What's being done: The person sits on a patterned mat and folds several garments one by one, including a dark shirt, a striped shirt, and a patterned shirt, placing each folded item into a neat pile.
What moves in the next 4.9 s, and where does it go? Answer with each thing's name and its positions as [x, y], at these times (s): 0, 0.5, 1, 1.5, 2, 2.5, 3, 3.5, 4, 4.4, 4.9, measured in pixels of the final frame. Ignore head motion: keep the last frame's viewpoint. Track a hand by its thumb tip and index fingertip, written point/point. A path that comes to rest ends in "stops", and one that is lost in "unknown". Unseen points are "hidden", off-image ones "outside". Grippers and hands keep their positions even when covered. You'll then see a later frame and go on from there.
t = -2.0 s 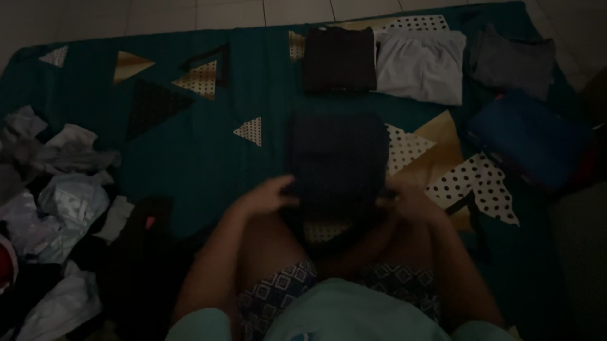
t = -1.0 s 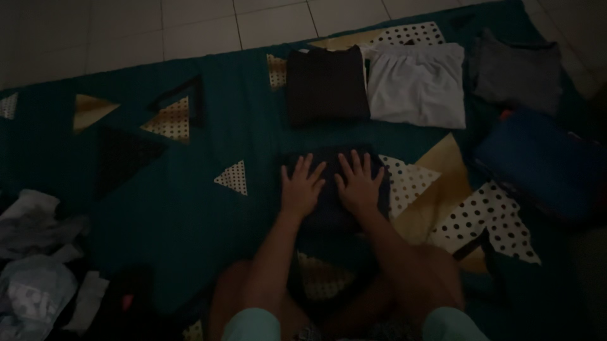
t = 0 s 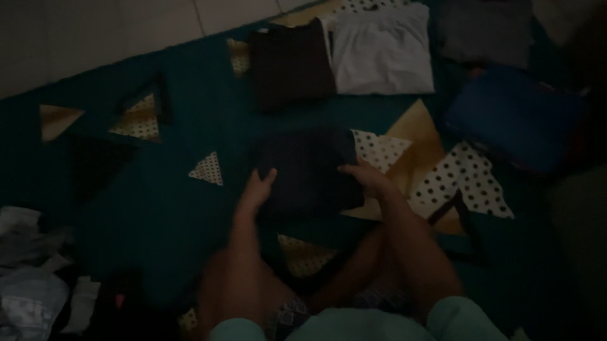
navy blue garment: [308, 172] [453, 131] [505, 116] [506, 115] [500, 113] stops
dark olive shorts: [123, 311] [123, 311] [123, 311] [123, 311] [123, 311] [123, 311] [123, 311] [145, 311] [137, 310] [164, 248] [267, 175]
left hand: [274, 170]/[256, 173] [413, 108]/[400, 96] [467, 95]/[459, 83] [503, 112]/[497, 85] [450, 127]/[447, 98] [266, 197]/[248, 171] [135, 317]/[98, 312] [118, 325]/[115, 329] [92, 304]/[97, 290] [167, 295]/[142, 243] [257, 218]/[253, 190]
right hand: [338, 166]/[346, 155] [503, 135]/[523, 122] [543, 123]/[568, 106] [523, 108]/[557, 102] [451, 128]/[478, 100] [266, 197]/[258, 163] [153, 312]/[128, 294] [158, 318]/[145, 303] [143, 298]/[133, 292] [143, 227]/[135, 222] [252, 179]/[248, 172]

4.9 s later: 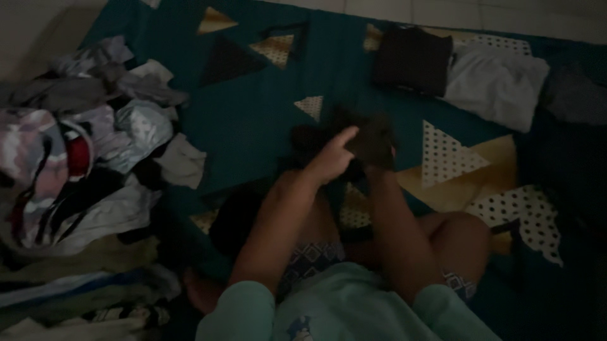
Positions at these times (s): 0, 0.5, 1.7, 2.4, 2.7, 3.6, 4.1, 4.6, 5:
dark olive shorts: [351, 142] [387, 189] [391, 184] [388, 155] [383, 153] [409, 146] [426, 154] [404, 147] [426, 92]
left hand: [353, 150]/[358, 129] [399, 132]/[412, 147] [374, 151]/[364, 155] [363, 107]/[382, 107] [363, 105]/[374, 111] [369, 126]/[367, 121] [340, 152]/[333, 155] [344, 109]/[330, 108] [315, 17]/[307, 24]
right hand: [359, 123]/[353, 119] [407, 148]/[403, 144] [399, 169]/[398, 167] [424, 139]/[424, 134] [412, 155]/[408, 148] [471, 127]/[468, 127] [546, 117]/[541, 112] [538, 133]/[533, 135] outside

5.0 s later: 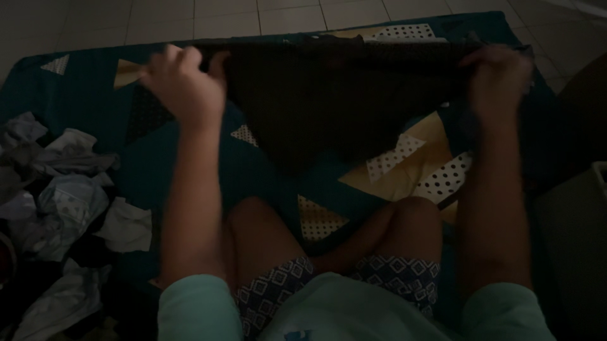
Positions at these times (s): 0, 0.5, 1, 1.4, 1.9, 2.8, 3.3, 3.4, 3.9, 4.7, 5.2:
dark olive shorts: [337, 99] [331, 141] [323, 166] [323, 157] [311, 136] [341, 97] [358, 80] [360, 75] [338, 116] [329, 182] [336, 175]
left hand: [206, 57]/[200, 64] [239, 106]/[237, 100] [331, 149]/[326, 127] [302, 139]/[319, 127] [286, 116]/[288, 86] [278, 53]/[279, 17] [297, 29]/outside [300, 31]/outside [287, 53]/[297, 29] [290, 201]/[295, 187] [303, 138]/[298, 133]
right hand: [489, 57]/[474, 68] [416, 115]/[425, 105] [338, 139]/[338, 126] [352, 162]/[338, 137] [332, 152]/[346, 111] [413, 40]/[431, 5] [437, 22]/outside [439, 20]/[453, 5] [397, 53]/[407, 34] [370, 214]/[373, 189] [361, 147]/[368, 146]

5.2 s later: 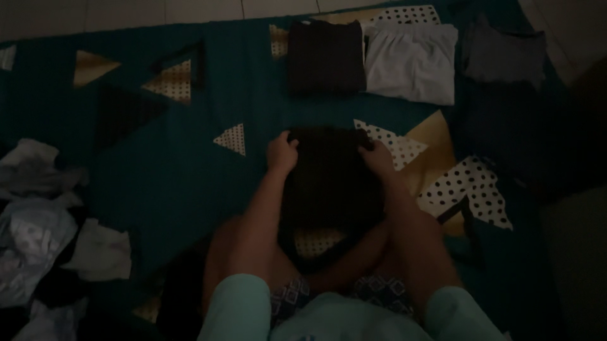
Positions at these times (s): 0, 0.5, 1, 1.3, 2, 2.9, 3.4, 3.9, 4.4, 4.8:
dark olive shorts: [332, 178] [330, 178] [331, 177] [378, 147] [512, 140] [506, 138] [509, 127] stops
black underwear: [183, 289] [183, 289] [183, 289] [183, 289] [183, 289] [183, 289] [183, 289] [183, 289] [195, 278] [193, 275]
left hand: [295, 141]/[289, 133] [309, 137]/[286, 148] [309, 134]/[289, 144] [357, 113]/[339, 104] [532, 87]/[516, 80] [532, 81]/[514, 75] [468, 117]/[466, 101] [315, 163]/[313, 137] [162, 265]/[158, 253] [161, 272]/[159, 265]
right hand: [360, 147]/[368, 144] [354, 138]/[366, 154] [361, 128]/[362, 134] [436, 125]/[436, 117] [600, 123]/outside [584, 118]/[586, 119] [465, 125]/[484, 106] [319, 157]/[321, 131] [188, 270]/[182, 254] [182, 255]/[182, 250]

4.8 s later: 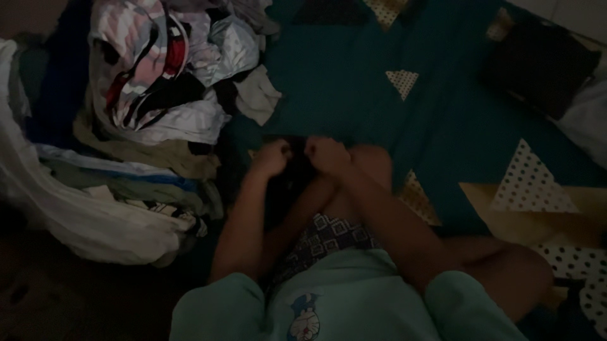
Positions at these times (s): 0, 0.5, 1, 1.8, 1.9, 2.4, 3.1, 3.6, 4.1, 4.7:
black underwear: [292, 175] [357, 120] [443, 115] [432, 137] [433, 135] [419, 135] [476, 177] [517, 150] [466, 175] [463, 177]
left hand: [289, 153]/[287, 148] [350, 103]/[348, 93] [377, 60]/[386, 60] [416, 118]/[392, 87] [408, 127]/[387, 93] [351, 83]/[354, 93] [420, 118]/[432, 124] [442, 117]/[451, 120] [416, 138]/[416, 139] [433, 182]/[438, 182]
right hand: [311, 153]/[310, 150] [401, 101]/[391, 107] [563, 136]/[571, 126] [518, 168]/[532, 141] [508, 170]/[548, 130] [529, 168]/[511, 151] outside outside [547, 234]/[553, 228] [489, 220]/[486, 207]

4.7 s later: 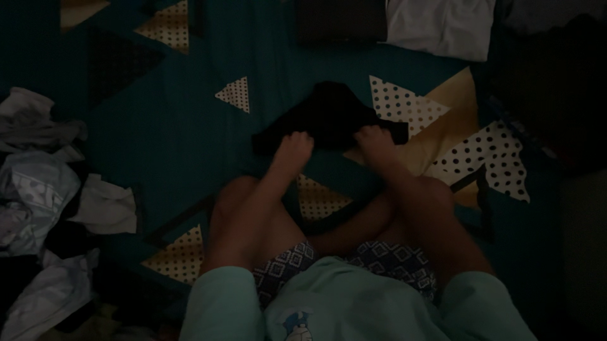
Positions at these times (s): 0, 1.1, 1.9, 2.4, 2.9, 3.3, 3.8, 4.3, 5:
black underwear: [331, 118] [336, 115] [340, 103] [349, 93] [361, 107] [345, 141] [338, 136] [337, 122] [345, 137]
left hand: [303, 149]/[307, 146] [319, 145]/[325, 128] [325, 113]/[332, 104] [344, 96]/[343, 93] [357, 100]/[358, 105] [348, 105]/[352, 119] [336, 110]/[334, 98] [341, 129]/[338, 106] [348, 144]/[329, 111]
right hand: [364, 147]/[355, 137] [351, 149]/[347, 133] [353, 115]/[351, 110] [359, 87]/[364, 83] [370, 92]/[370, 83] [370, 111]/[359, 102] [351, 159]/[337, 160] [344, 141]/[363, 128] [349, 143]/[353, 135]

